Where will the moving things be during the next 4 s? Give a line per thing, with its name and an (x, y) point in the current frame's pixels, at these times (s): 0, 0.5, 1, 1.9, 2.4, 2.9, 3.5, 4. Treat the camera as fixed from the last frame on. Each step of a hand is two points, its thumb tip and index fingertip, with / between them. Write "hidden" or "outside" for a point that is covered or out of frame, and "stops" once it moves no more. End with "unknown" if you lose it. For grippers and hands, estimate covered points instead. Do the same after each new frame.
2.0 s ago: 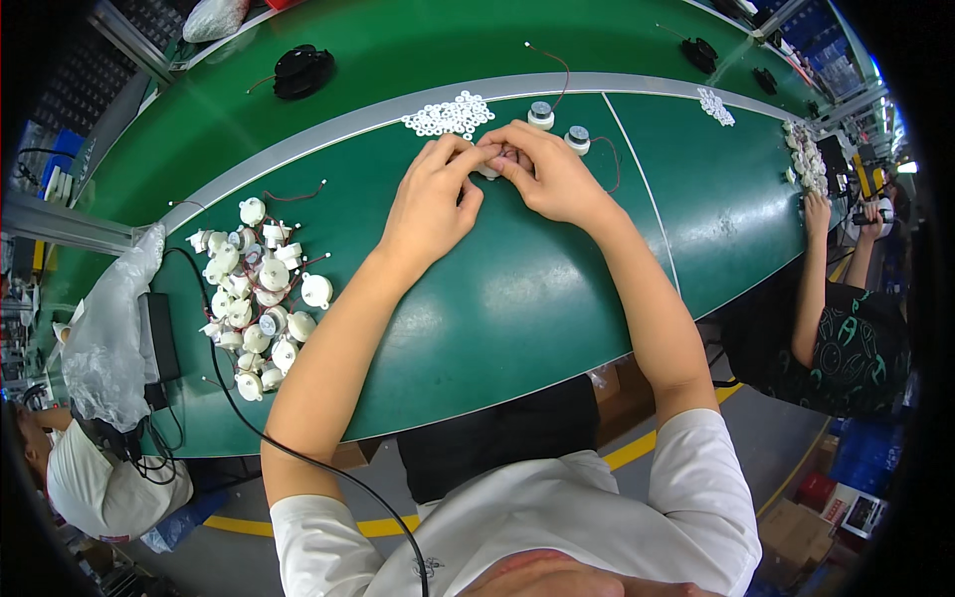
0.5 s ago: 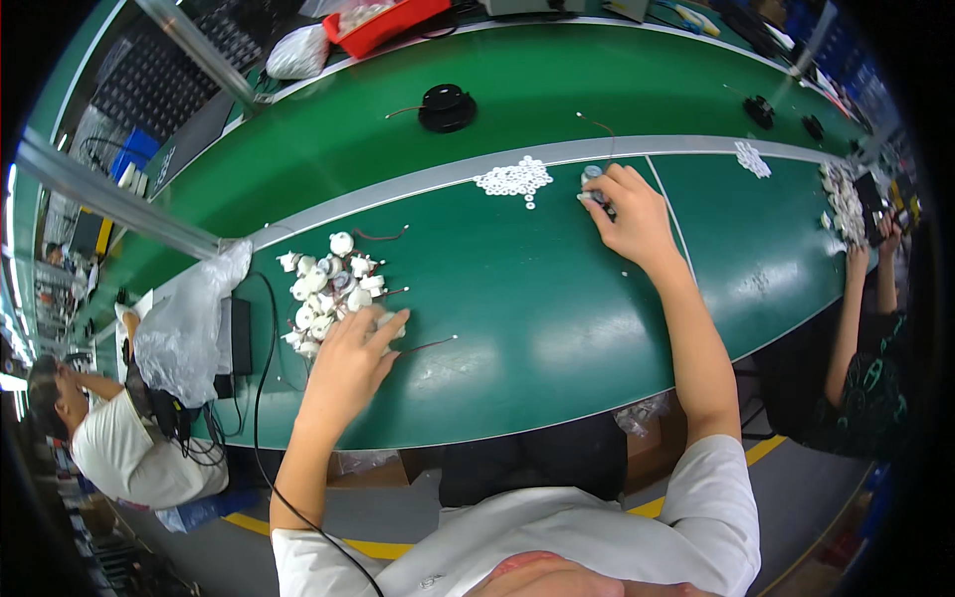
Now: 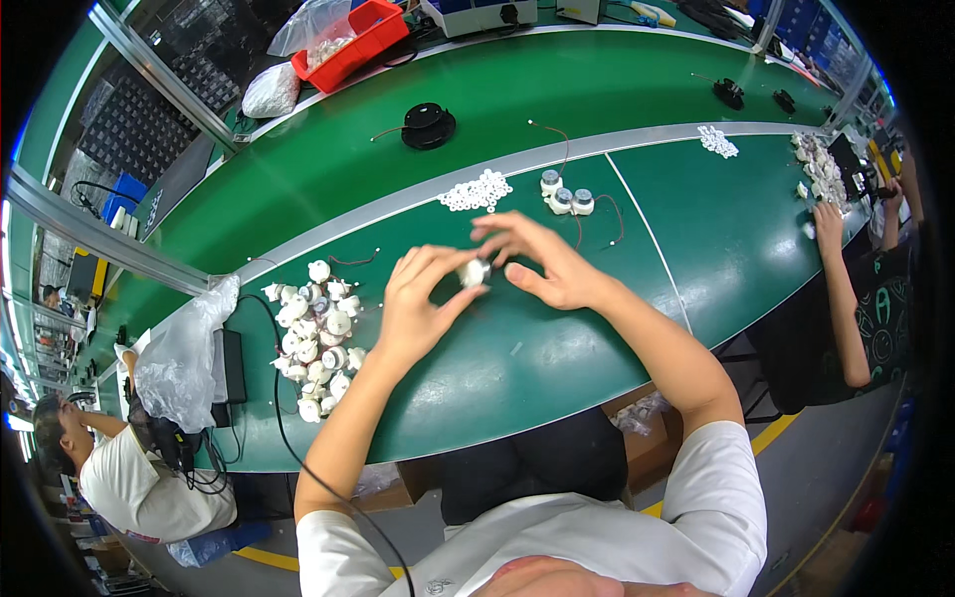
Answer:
white geared motor with wires: (475, 273) (522, 226) (519, 234) (519, 223) (512, 230) (509, 233) (512, 229) (555, 201)
small white plastic ring: (491, 209) (493, 216) (499, 244) (502, 242) (504, 244) hidden hidden hidden
left hand: (476, 291)/(472, 256) (499, 258)/(491, 200) (498, 259)/(493, 205) (501, 251)/(490, 197) (486, 255)/(491, 203) (490, 260)/(504, 228) (484, 261)/(504, 224) (330, 266)/(313, 257)
right hand: (501, 275)/(479, 228) (520, 227)/(522, 218) (519, 235)/(524, 226) (522, 221)/(518, 214) (520, 230)/(513, 218) (515, 235)/(507, 220) (516, 242)/(510, 222) (533, 212)/(541, 184)

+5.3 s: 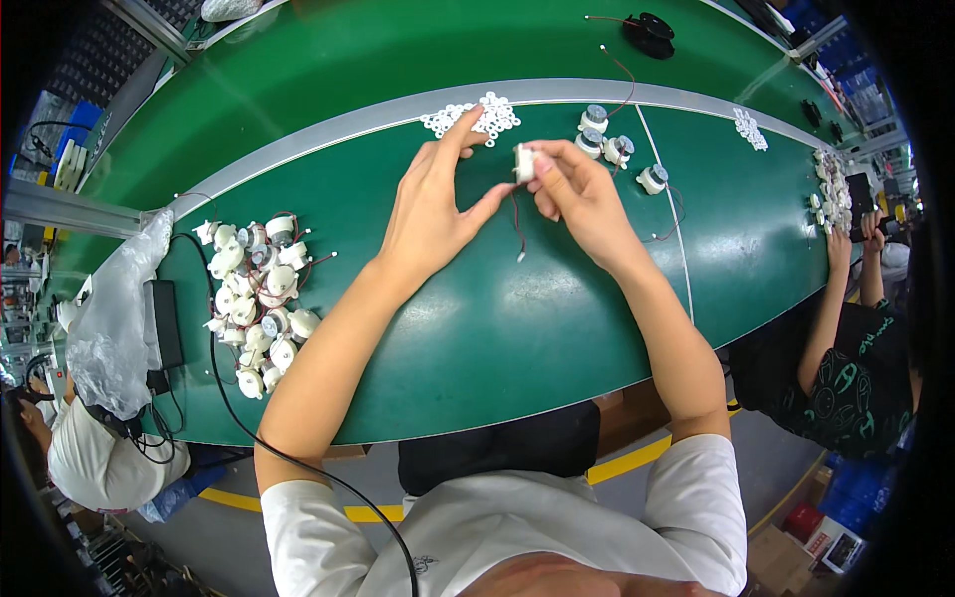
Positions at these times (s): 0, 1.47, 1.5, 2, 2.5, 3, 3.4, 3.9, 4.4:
white geared motor with wires: (524, 163) (518, 168) (519, 168) (510, 174) (508, 172) (512, 169) (570, 133) (583, 128) (591, 136)
white geared motor with wires: hidden hidden hidden (278, 231) (278, 231) (278, 231) (283, 228) (318, 231) (458, 217)
left hand: (496, 190)/(481, 105) (494, 198)/(501, 133) (494, 199)/(503, 133) (481, 207)/(513, 155) (480, 195)/(511, 165) (472, 200)/(503, 167) (296, 220)/(279, 203) (319, 243)/(315, 199) (457, 227)/(430, 159)
right hand: (536, 159)/(519, 152) (514, 157)/(527, 162) (513, 156)/(526, 161) (509, 173)/(514, 158) (511, 183)/(503, 156) (513, 187)/(505, 159) (563, 150)/(570, 117) (557, 147)/(560, 126) (462, 271)/(452, 186)

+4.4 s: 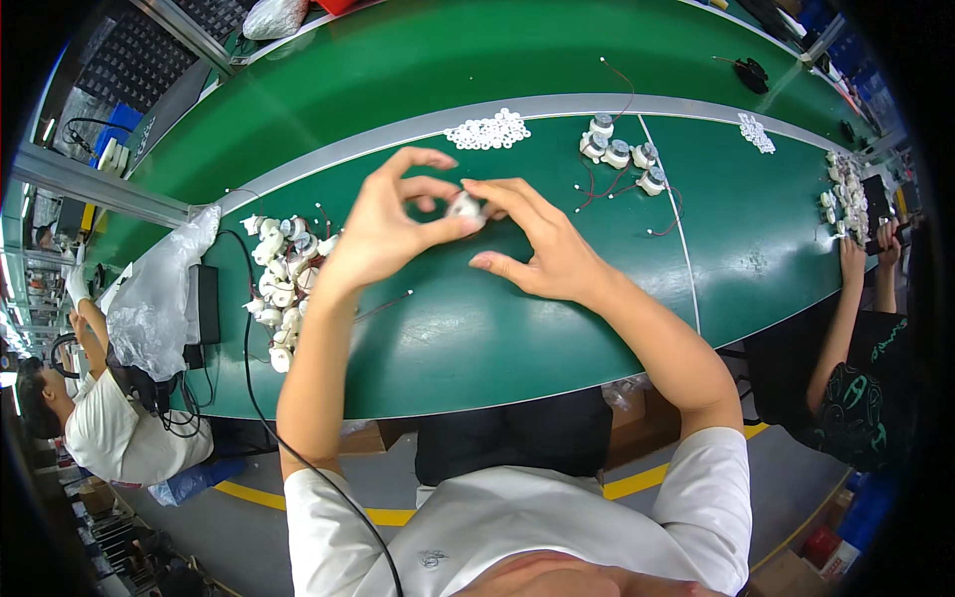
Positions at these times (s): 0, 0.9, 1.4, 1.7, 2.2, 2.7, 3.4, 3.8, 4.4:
white geared motor with wires: (467, 210) (546, 171) (531, 191) (527, 187) (520, 182) (528, 187) (526, 191) (518, 190) (588, 146)
left hand: (470, 224)/(449, 167) (511, 207)/(523, 158) (510, 216)/(517, 160) (522, 217)/(517, 155) (527, 206)/(510, 163) (490, 209)/(510, 153) (489, 212)/(521, 179) (488, 210)/(512, 191) (339, 258)/(331, 233)
right hand: (475, 263)/(465, 188) (546, 160)/(546, 167) (539, 189)/(533, 177) (542, 191)/(532, 171) (527, 188)/(519, 165) (535, 189)/(530, 175) (526, 193)/(514, 172) (521, 202)/(511, 180) (582, 159)/(587, 132)

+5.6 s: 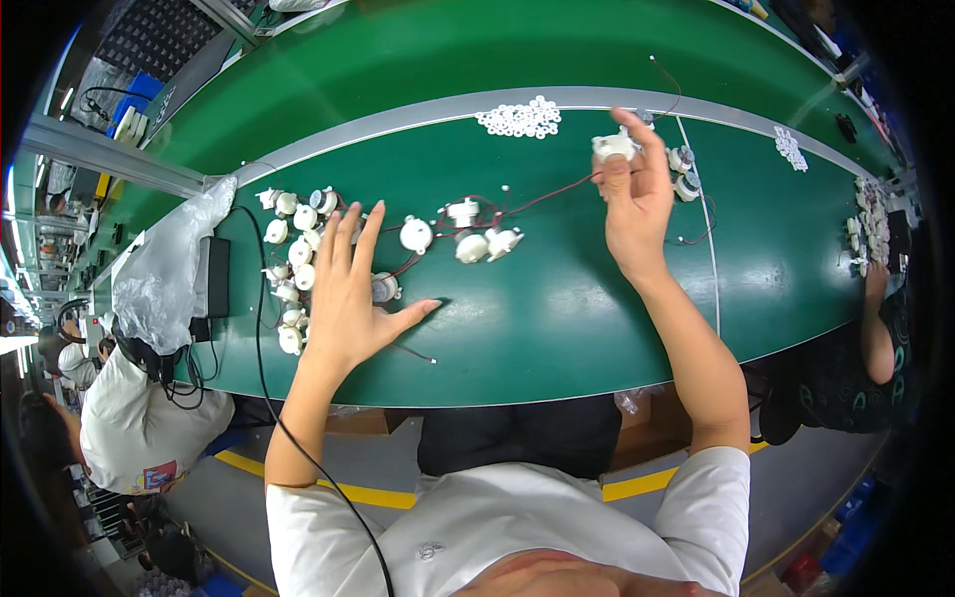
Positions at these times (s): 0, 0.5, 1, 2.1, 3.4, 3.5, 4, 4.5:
white geared motor with wires: (613, 151) (554, 181) (568, 161) (591, 139) (575, 160) (575, 159) (565, 165) (564, 164)
bunch of white geared motors: (425, 246) (461, 243) (488, 229) (532, 269) stops
left hand: (422, 296)/(379, 205) (454, 296)/(436, 201) (484, 290)/(481, 158) (533, 172)/(544, 130) (548, 180)/(568, 131) (540, 179)/(567, 132) (535, 176)/(568, 150) (535, 177)/(566, 154)
right hand: (600, 155)/(609, 114) (533, 195)/(542, 161) (557, 163)/(551, 143) (594, 139)/(598, 128) (574, 157)/(583, 150) (574, 156)/(580, 146) (569, 161)/(564, 146) (565, 163)/(561, 145)

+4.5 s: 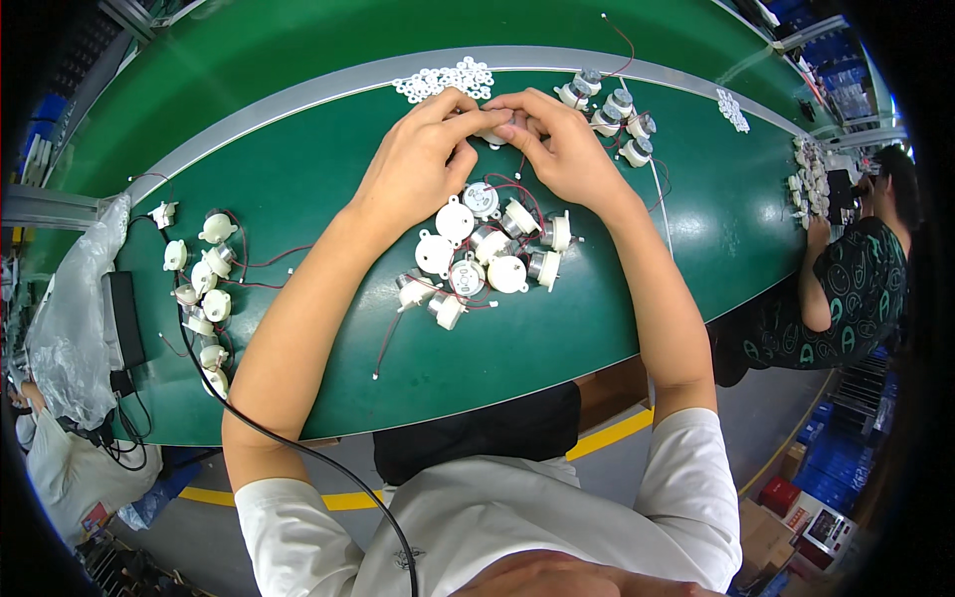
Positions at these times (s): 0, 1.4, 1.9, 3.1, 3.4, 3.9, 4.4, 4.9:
white geared motor with wires: (500, 130) (493, 131) (543, 119) hidden hidden hidden hidden hidden
white geared motor with wires: (519, 218) (519, 218) (519, 218) (537, 114) (525, 117) (510, 114) (511, 127) (513, 127)
left hand: (467, 147)/(502, 119) (451, 151)/(489, 130) (472, 168)/(497, 130) (473, 140)/(486, 104) (478, 129)/(489, 87) (481, 142)/(497, 82) (480, 145)/(505, 73) (486, 148)/(507, 77)
right hand: (500, 129)/(494, 110) (496, 143)/(490, 121) (547, 130)/(544, 104) (548, 95)/(533, 105) (535, 105)/(515, 105) (508, 110)/(517, 106) (501, 113)/(523, 125) (501, 114)/(521, 120)

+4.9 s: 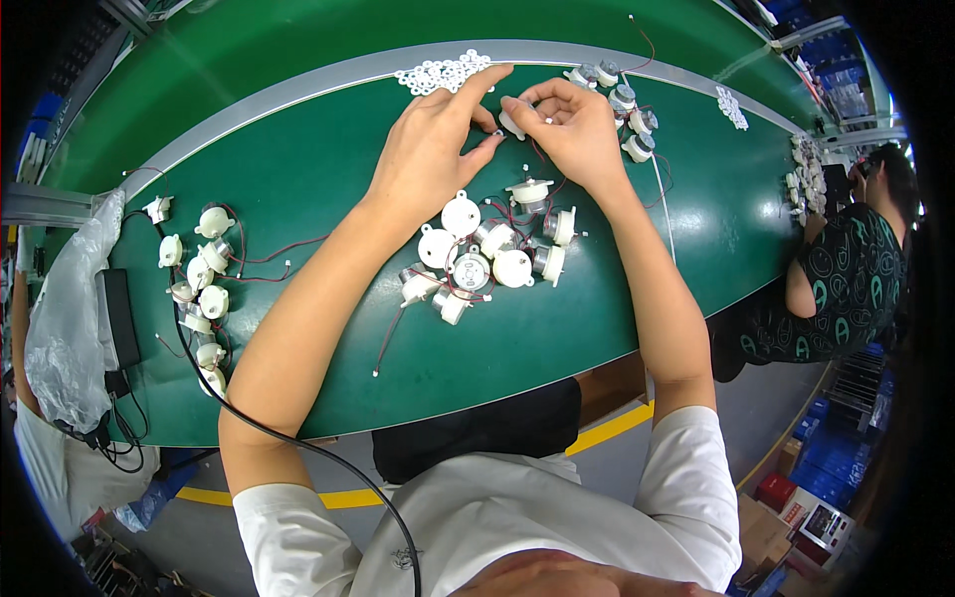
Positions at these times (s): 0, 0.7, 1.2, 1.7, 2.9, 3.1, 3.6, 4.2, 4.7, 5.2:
white geared motor with wires: (515, 121) (511, 126) (517, 120) (518, 122) (566, 109) (566, 109) hidden hidden hidden hidden
white geared motor with wires: (530, 196) (530, 196) (530, 196) (530, 196) (530, 196) (535, 203) (554, 105) (577, 58) (510, 137) (511, 121)
small white plastic ring: hidden hidden hidden hidden hidden hidden (455, 103) (494, 121) hidden hidden
left hand: (487, 141)/(511, 70) (458, 137)/(506, 104) (464, 142)/(513, 111) (467, 144)/(510, 116) (477, 155)/(499, 126) (451, 121)/(475, 89) (452, 120)/(465, 72) (486, 120)/(495, 74) (456, 134)/(490, 87) (483, 140)/(514, 86)
right hand: (504, 107)/(522, 113) (498, 119)/(508, 111) (501, 133)/(512, 111) (499, 135)/(503, 115) (538, 171)/(585, 168) (510, 225)/(567, 208) (535, 139)/(552, 104) (581, 67)/(543, 45) (530, 110)/(513, 96) (504, 132)/(517, 131)

